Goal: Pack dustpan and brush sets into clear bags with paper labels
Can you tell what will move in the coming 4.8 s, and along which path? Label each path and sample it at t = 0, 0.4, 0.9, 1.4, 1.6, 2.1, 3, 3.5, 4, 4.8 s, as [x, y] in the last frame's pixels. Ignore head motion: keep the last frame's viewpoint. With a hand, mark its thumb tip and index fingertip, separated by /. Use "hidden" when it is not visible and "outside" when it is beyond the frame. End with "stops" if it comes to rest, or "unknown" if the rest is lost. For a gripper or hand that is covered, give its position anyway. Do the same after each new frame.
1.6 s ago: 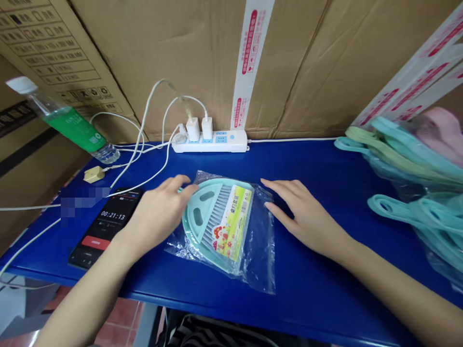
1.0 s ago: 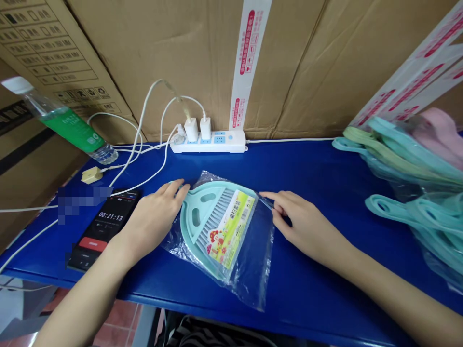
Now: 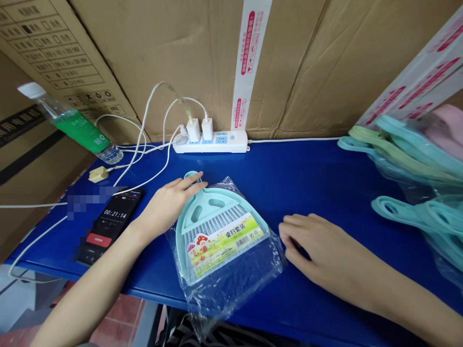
mint dustpan and brush set in clear bag with label: [220, 233] [219, 231] [218, 233] [223, 237] [225, 235] [226, 232] [236, 207] [238, 202] stops
left hand: [191, 195]/[205, 185] [185, 194]/[206, 184] [188, 194]/[204, 189] [194, 195]/[208, 188] [220, 253]/[217, 235] [208, 271]/[217, 267] [212, 233]/[217, 234] [216, 224]/[213, 233] [215, 223]/[213, 233] [217, 227]/[212, 237]
right hand: [282, 232]/[289, 251] [270, 234]/[248, 213] [270, 232]/[249, 206] [278, 242]/[250, 212] [276, 243]/[258, 228] [279, 240]/[282, 252] [286, 235]/[290, 245] [274, 228]/[269, 236] [273, 226]/[267, 236] [270, 224]/[264, 232]

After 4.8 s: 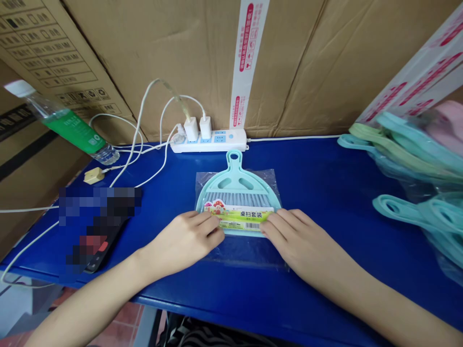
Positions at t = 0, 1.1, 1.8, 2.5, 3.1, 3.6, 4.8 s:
left hand: [217, 229]/[211, 239] [218, 224]/[214, 234] [216, 225]/[214, 236] [204, 230]/[214, 235] [200, 235]/[207, 246] [201, 235]/[206, 245] [198, 252]/[205, 252]
right hand: [271, 226]/[264, 234] [266, 225]/[262, 232] [255, 222]/[257, 231] [282, 231]/[269, 237] [295, 231]/[283, 247] [294, 231]/[284, 246] [281, 230]/[272, 241]

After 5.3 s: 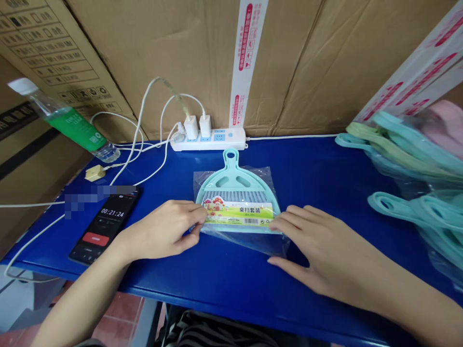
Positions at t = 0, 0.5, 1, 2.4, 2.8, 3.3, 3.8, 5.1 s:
left hand: [198, 226]/[196, 236] [209, 226]/[205, 232] [206, 217]/[203, 227] [199, 214]/[206, 219] [195, 211]/[207, 208] [190, 210]/[201, 198] [192, 218]/[204, 207] [216, 225]/[235, 217]
right hand: [266, 249]/[270, 233] [269, 235]/[273, 240] [277, 223]/[271, 236] [268, 211]/[268, 212] [270, 208]/[271, 213] [269, 209]/[274, 215] [277, 216]/[280, 227] [259, 229]/[244, 220]

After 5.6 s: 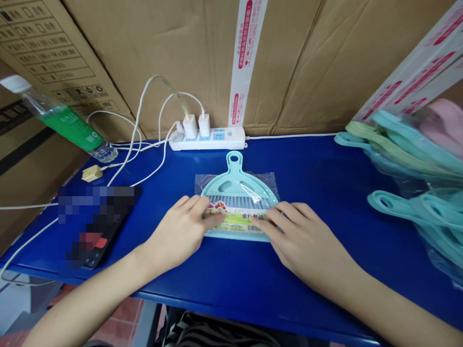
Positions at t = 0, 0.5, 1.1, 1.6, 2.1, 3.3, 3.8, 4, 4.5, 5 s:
left hand: [200, 217]/[221, 217] [182, 208]/[203, 218] [182, 208]/[204, 218] [195, 213]/[203, 220] [222, 235]/[229, 233] [212, 217]/[224, 217] [192, 210]/[214, 215] [189, 208]/[212, 215] [183, 206]/[208, 216] [181, 205]/[206, 218]
right hand: [269, 222]/[251, 220] [280, 220]/[266, 225] [293, 215]/[284, 228] [291, 210]/[284, 225] [261, 232]/[244, 222] [264, 224]/[249, 221] [273, 223]/[255, 222] [277, 224]/[259, 225] [288, 221]/[266, 224] [295, 217]/[282, 229]

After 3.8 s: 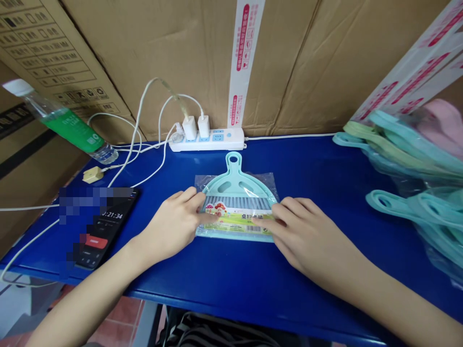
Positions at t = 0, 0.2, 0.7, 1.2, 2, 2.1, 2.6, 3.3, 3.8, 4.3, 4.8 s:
left hand: [191, 210]/[214, 216] [188, 208]/[212, 215] [183, 206]/[207, 217] [181, 206]/[205, 218] [211, 220]/[225, 217] [212, 222]/[230, 217] [214, 222]/[236, 217] [210, 217]/[232, 216] [198, 212]/[220, 217] [184, 208]/[210, 218] [183, 208]/[204, 218]
right hand: [272, 223]/[254, 222] [276, 223]/[258, 225] [287, 221]/[266, 224] [293, 217]/[281, 228] [265, 227]/[251, 224] [259, 229]/[245, 221] [252, 230]/[239, 218] [259, 222]/[253, 225] [268, 223]/[263, 229] [279, 220]/[272, 231] [282, 221]/[281, 234]

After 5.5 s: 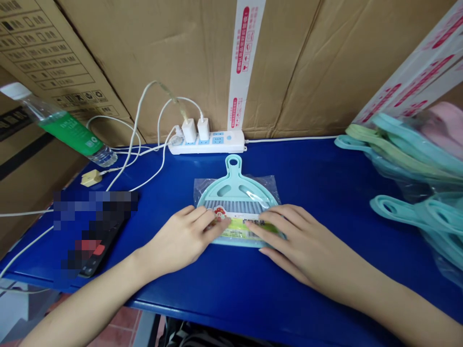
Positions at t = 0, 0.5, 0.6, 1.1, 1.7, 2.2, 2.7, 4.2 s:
left hand: [209, 228]/[225, 221] [215, 227]/[237, 221] [215, 228]/[236, 221] [212, 229]/[232, 221] [212, 229]/[229, 222] [199, 223]/[221, 224] [192, 221]/[219, 222] [207, 229]/[230, 223]
right hand: [259, 241]/[248, 228] [255, 239]/[248, 228] [253, 239]/[247, 227] [245, 245]/[238, 225] [254, 236]/[245, 230] [263, 232]/[252, 232] [269, 230]/[261, 236] [251, 245]/[240, 224]

